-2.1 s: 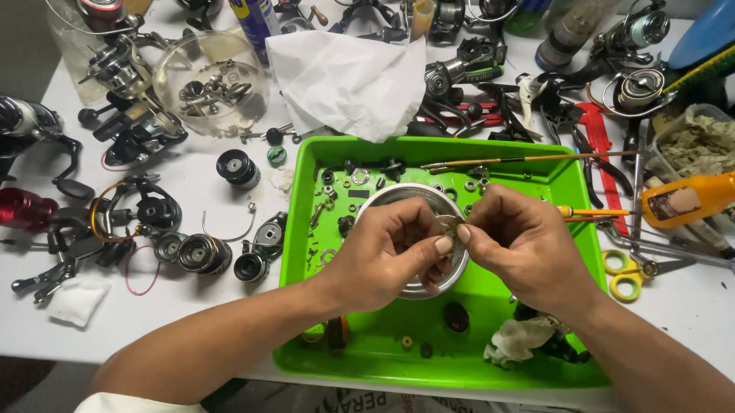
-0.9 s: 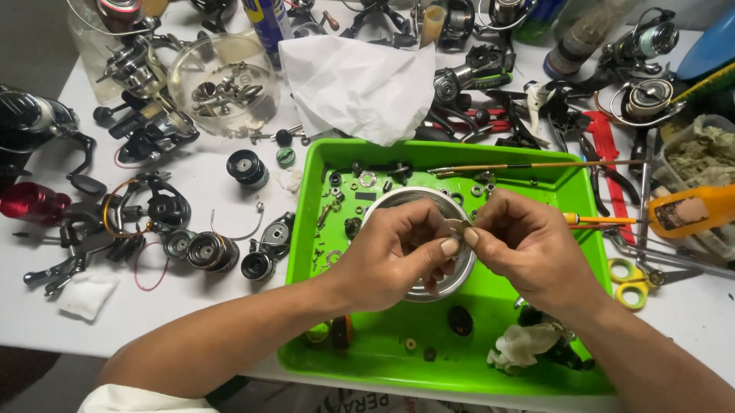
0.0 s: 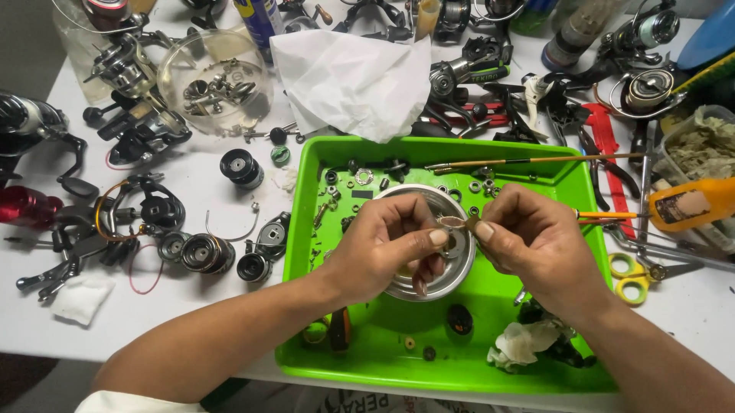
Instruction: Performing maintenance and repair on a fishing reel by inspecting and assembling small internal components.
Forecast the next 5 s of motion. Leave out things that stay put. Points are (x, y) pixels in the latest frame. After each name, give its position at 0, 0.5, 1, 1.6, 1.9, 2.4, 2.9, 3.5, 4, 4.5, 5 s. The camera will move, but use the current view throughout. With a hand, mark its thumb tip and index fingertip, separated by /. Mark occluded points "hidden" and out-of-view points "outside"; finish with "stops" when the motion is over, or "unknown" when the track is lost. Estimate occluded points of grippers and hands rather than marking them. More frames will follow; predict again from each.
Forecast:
small dark sandpaper strip: (472, 224) (458, 233) (458, 232) (459, 230) (459, 229) hidden hidden hidden hidden (464, 218) hidden
left hand: (448, 240)/(429, 243) (452, 245)/(437, 249) (447, 237)/(434, 246) (448, 237)/(440, 246) (448, 240)/(448, 241) (448, 247)/(445, 249) (448, 242)/(444, 244) (440, 230)/(435, 231) (452, 245)/(459, 253) (447, 231)/(454, 240) (453, 243)/(462, 243)
right hand: (479, 230)/(492, 238) (461, 237)/(466, 241) (458, 242)/(462, 245) (460, 236)/(468, 238) (466, 232)/(466, 233) (453, 235)/(464, 243) (459, 237)/(457, 234) (464, 228)/(460, 232) (463, 235)/(458, 233) (472, 225)/(474, 214) (460, 234)/(466, 227)

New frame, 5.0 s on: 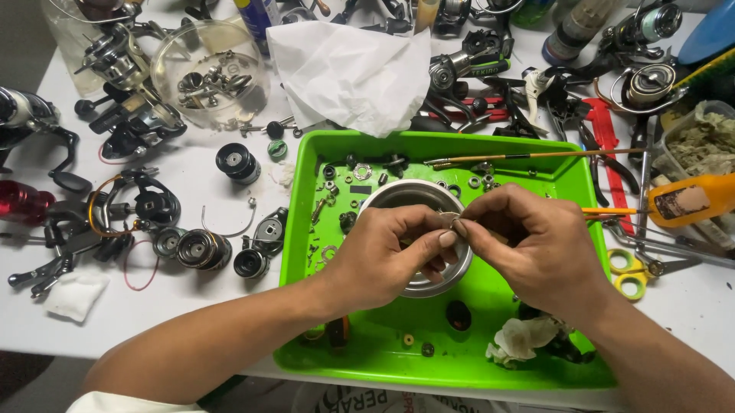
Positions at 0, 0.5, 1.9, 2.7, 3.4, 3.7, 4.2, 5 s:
left hand: (453, 239)/(461, 239) (451, 239)/(457, 243) (452, 243)/(457, 250) (448, 235)/(454, 243) (448, 236)/(456, 239) (448, 239)/(458, 241) (450, 236)/(460, 233) (437, 218)/(438, 224)

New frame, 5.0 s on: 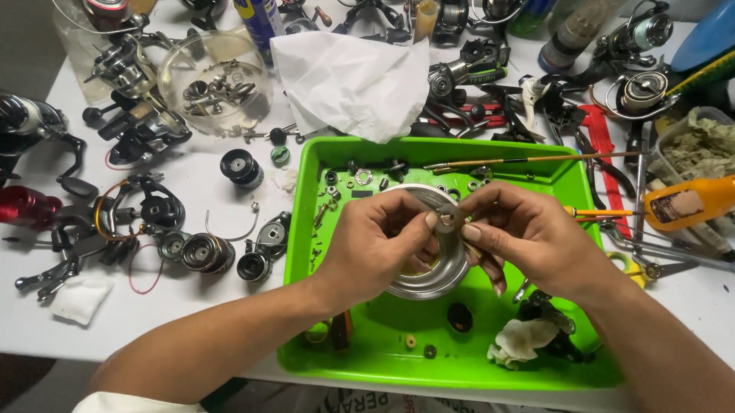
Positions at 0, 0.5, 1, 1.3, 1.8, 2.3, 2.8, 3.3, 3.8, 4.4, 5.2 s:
small dark sandpaper strip: (453, 222) (452, 222) hidden hidden hidden hidden hidden (450, 246) (457, 243) (457, 242) (461, 220)
left hand: (437, 221)/(437, 228) (439, 224)/(442, 230) (447, 236)/(444, 260) (444, 236)/(438, 264) (448, 244)/(441, 273) (448, 242)/(442, 267) (447, 241)/(438, 270) (444, 231)/(447, 251) (445, 240)/(452, 254) (446, 239)/(458, 246) (437, 222)/(440, 244)
right hand: (466, 234)/(456, 222) (461, 227)/(465, 234) (456, 236)/(459, 240) (460, 246)/(457, 244) (451, 256)/(461, 266) (456, 267)/(461, 268) (470, 261)/(464, 261) (463, 254)/(461, 213) (472, 251)/(464, 202) (468, 247)/(461, 207) (474, 225)/(475, 212)

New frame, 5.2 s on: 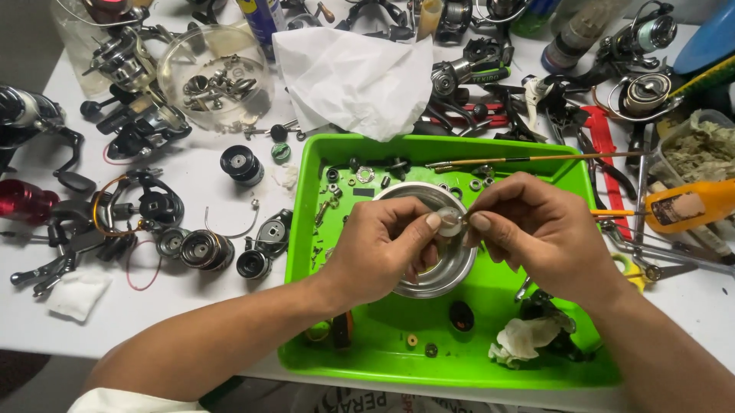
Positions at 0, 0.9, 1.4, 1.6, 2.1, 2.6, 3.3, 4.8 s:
left hand: (440, 221)/(442, 243) (444, 228)/(452, 248) (442, 229)/(455, 244) (447, 234)/(455, 249) (451, 237)/(458, 253) (449, 237)/(457, 252) (449, 234)/(454, 251) (455, 236)/(467, 240)
right hand: (477, 224)/(478, 212) (469, 242)/(475, 229) (472, 244)/(480, 227) (470, 242)/(477, 228) (470, 242)/(480, 227) (468, 246)/(478, 230) (468, 240)/(475, 223) (468, 221)/(466, 211)

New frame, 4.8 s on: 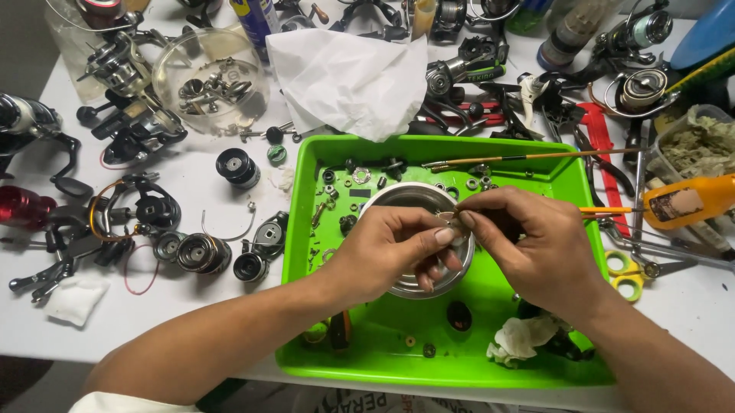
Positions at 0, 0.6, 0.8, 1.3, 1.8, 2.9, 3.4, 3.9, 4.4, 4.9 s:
small dark sandpaper strip: (457, 212) (457, 228) (456, 230) (457, 228) (457, 226) (453, 232) (489, 220) (538, 203) (524, 205) (515, 205)
left hand: (450, 235)/(463, 239) (448, 242)/(464, 239) (447, 241)/(460, 242) (448, 240)/(456, 248) (449, 237)/(452, 250) (450, 246)/(451, 254) (443, 231)/(451, 232) (444, 233)/(453, 234) (445, 230)/(451, 234) (439, 226)/(446, 229)
right hand: (463, 220)/(461, 210) (460, 233)/(465, 224) (460, 236)/(465, 228) (461, 233)/(466, 225) (463, 230)/(466, 223) (456, 238)/(462, 232) (506, 229)/(494, 223) (542, 188)/(512, 194) (546, 201)/(510, 203) (548, 177)/(491, 172)

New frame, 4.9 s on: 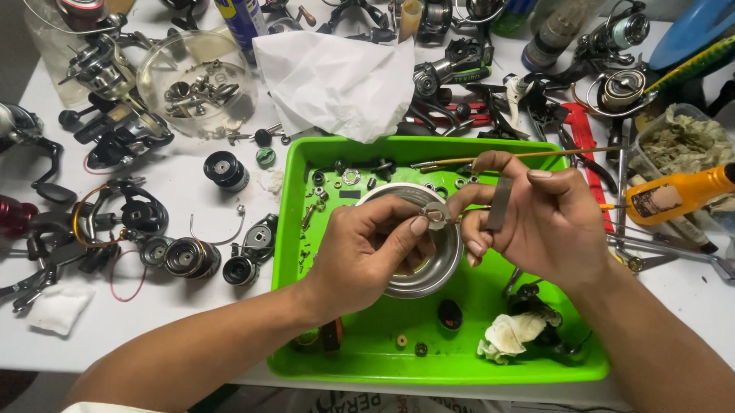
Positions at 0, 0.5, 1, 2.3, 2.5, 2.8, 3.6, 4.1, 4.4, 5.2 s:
small round metal gear: (435, 216) (458, 247) (473, 275) (438, 217) (436, 223) stops
small dark sandpaper strip: (500, 203) (494, 223) (468, 240) (449, 223) (446, 222) stops
left hand: (426, 225)/(432, 228) (444, 253)/(450, 250) (458, 275)/(462, 282) (430, 229)/(435, 227) (441, 243)/(451, 235) (437, 243)/(452, 241) (435, 242)/(450, 242) (435, 244)/(451, 241) (436, 242)/(452, 245) (438, 243)/(448, 247)
right hand: (531, 175)/(476, 171) (486, 197)/(452, 160) (467, 232)/(430, 171) (458, 229)/(454, 215) (450, 233)/(451, 219) (450, 233)/(451, 226) stops

